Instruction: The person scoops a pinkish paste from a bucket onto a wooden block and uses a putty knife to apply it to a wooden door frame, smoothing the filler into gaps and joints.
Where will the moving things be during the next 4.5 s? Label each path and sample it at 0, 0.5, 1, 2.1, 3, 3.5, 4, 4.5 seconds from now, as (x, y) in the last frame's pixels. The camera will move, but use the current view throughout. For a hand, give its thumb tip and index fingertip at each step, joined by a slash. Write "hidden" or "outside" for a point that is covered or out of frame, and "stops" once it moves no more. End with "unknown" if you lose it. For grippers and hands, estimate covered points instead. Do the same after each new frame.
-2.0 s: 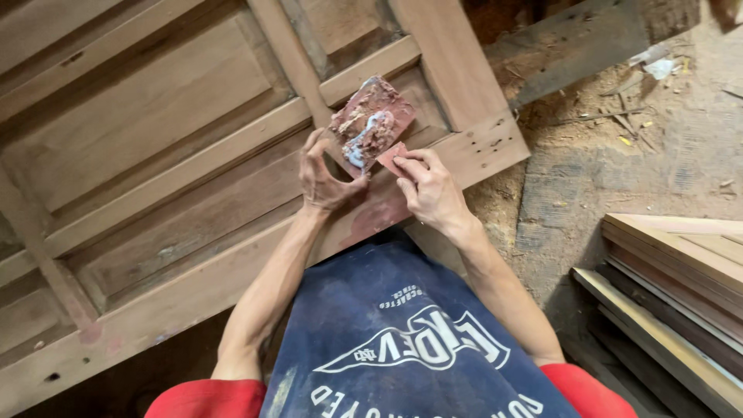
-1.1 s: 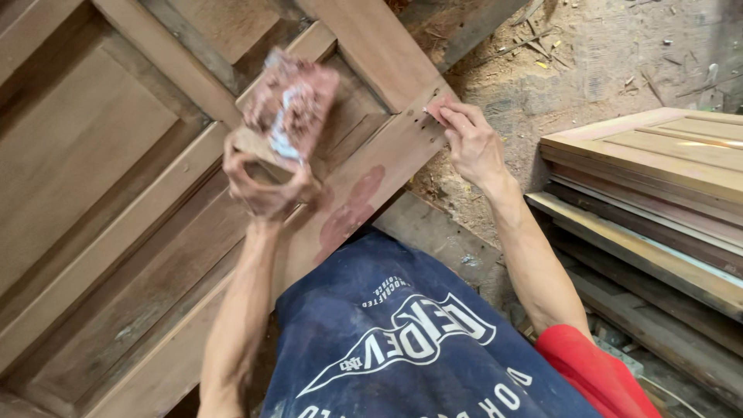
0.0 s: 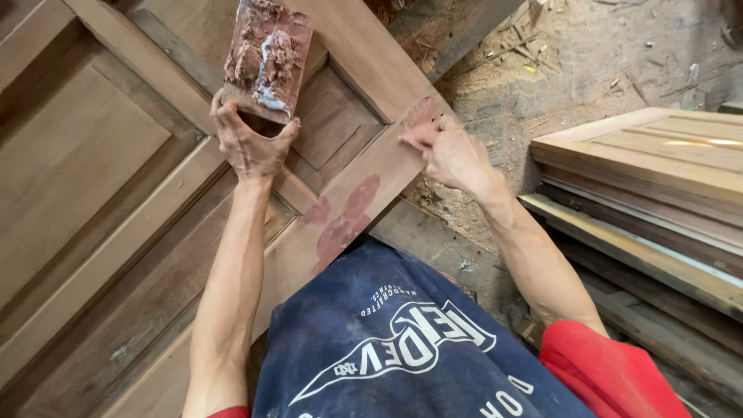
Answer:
putty knife: (420, 138) (422, 119) (433, 133) (430, 148) (426, 123) (422, 110) (413, 120) (428, 107)
right hand: (429, 155)/(414, 143) (430, 132)/(407, 123) (444, 153)/(424, 138) (439, 165)/(425, 148) (434, 138)/(416, 125) (429, 130)/(419, 110) (413, 131)/(410, 140) (437, 124)/(426, 108)

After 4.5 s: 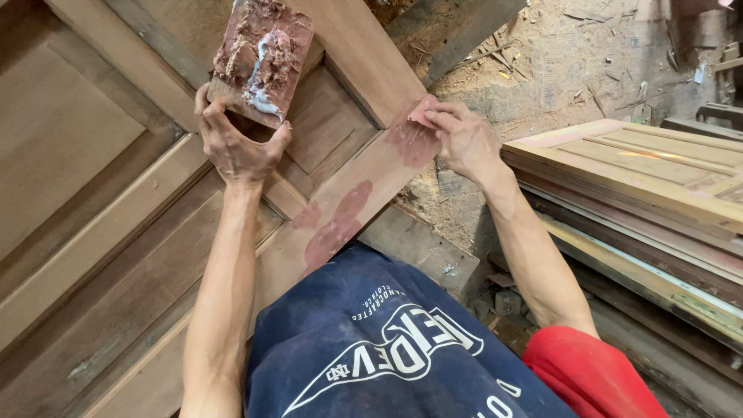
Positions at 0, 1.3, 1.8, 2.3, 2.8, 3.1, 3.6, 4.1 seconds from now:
putty knife: (426, 114) (424, 121) (432, 111) (409, 159) (414, 177) (429, 152) (435, 117) (406, 135)
right hand: (435, 132)/(424, 114) (440, 141)/(428, 122) (435, 127)/(427, 122) (417, 170)/(411, 177) (417, 191)/(416, 192) (438, 173)/(431, 156) (438, 130)/(430, 112) (412, 150)/(414, 154)

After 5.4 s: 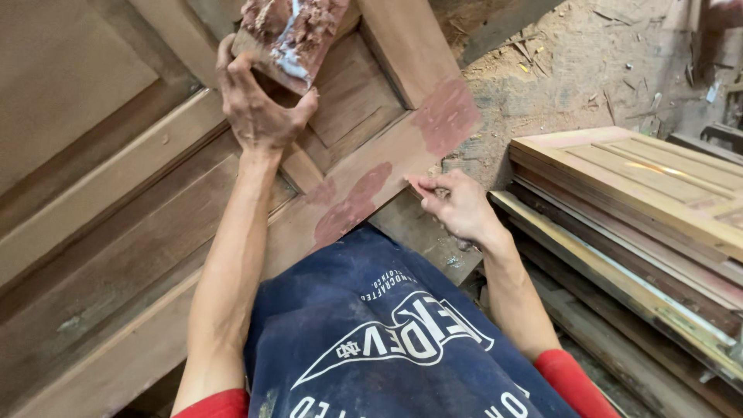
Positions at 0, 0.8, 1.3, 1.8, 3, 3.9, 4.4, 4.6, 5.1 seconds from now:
wooden block with pink filler: (293, 28) (288, 40) (286, 56) (292, 71) (305, 72) (304, 72) (301, 69) (300, 70) (295, 68)
putty knife: (423, 186) (435, 165) (441, 184) (442, 154) (430, 101) (427, 100) (428, 98) (431, 97) (456, 146)
left hand: (308, 89)/(254, 56) (295, 91)/(254, 51) (290, 92)/(247, 52) (299, 96)/(241, 46) (309, 99)/(258, 50) (309, 102)/(256, 55) (306, 99)/(248, 51) (306, 101)/(252, 54) (301, 97)/(258, 53)
right hand: (427, 195)/(422, 180) (451, 183)/(445, 176) (448, 198)/(451, 188) (451, 167)/(444, 155) (437, 102)/(446, 104) (434, 98)/(447, 101) (433, 97)/(453, 101) (442, 89)/(453, 96) (464, 158)/(463, 154)

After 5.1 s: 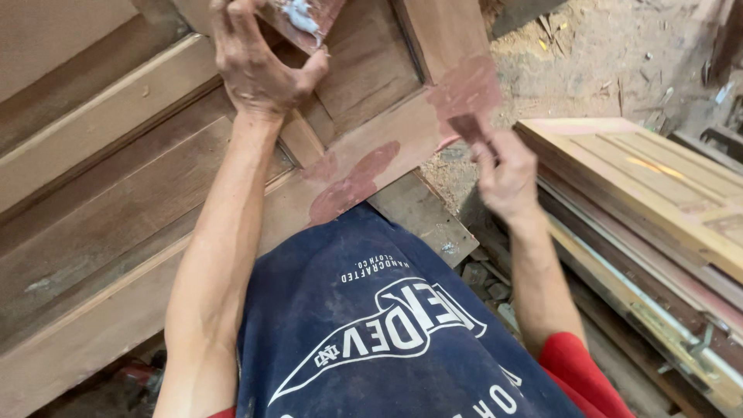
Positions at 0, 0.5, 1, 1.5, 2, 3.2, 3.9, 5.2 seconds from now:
wooden block with pink filler: (300, 19) (298, 12) outside (291, 6) (306, 4) outside outside outside
putty knife: (470, 130) (442, 172) (444, 109) (438, 91) (413, 122) (414, 120) (385, 163) (416, 105)
right hand: (478, 144)/(477, 140) (453, 180)/(451, 168) (445, 128)/(448, 99) (444, 126)/(444, 96) (422, 143)/(418, 115) (428, 130)/(419, 91) (396, 169)/(386, 145) (428, 129)/(419, 100)

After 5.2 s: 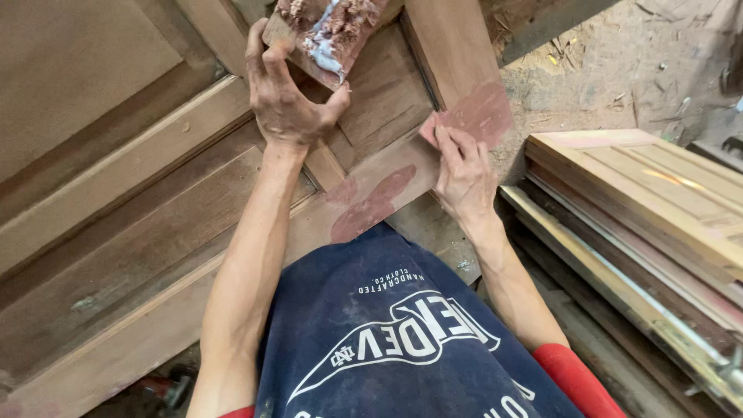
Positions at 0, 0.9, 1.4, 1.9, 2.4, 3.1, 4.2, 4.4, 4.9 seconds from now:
putty knife: (434, 131) (430, 160) (404, 183) (426, 166) (435, 164) (448, 157) (430, 162) (407, 182) (419, 157)
right hand: (446, 153)/(437, 127) (442, 157)/(438, 107) (419, 182)/(404, 137) (441, 164)/(444, 109) (449, 163)/(436, 115) (463, 154)/(453, 109) (449, 162)/(448, 111) (424, 181)/(421, 133) (435, 152)/(436, 110)

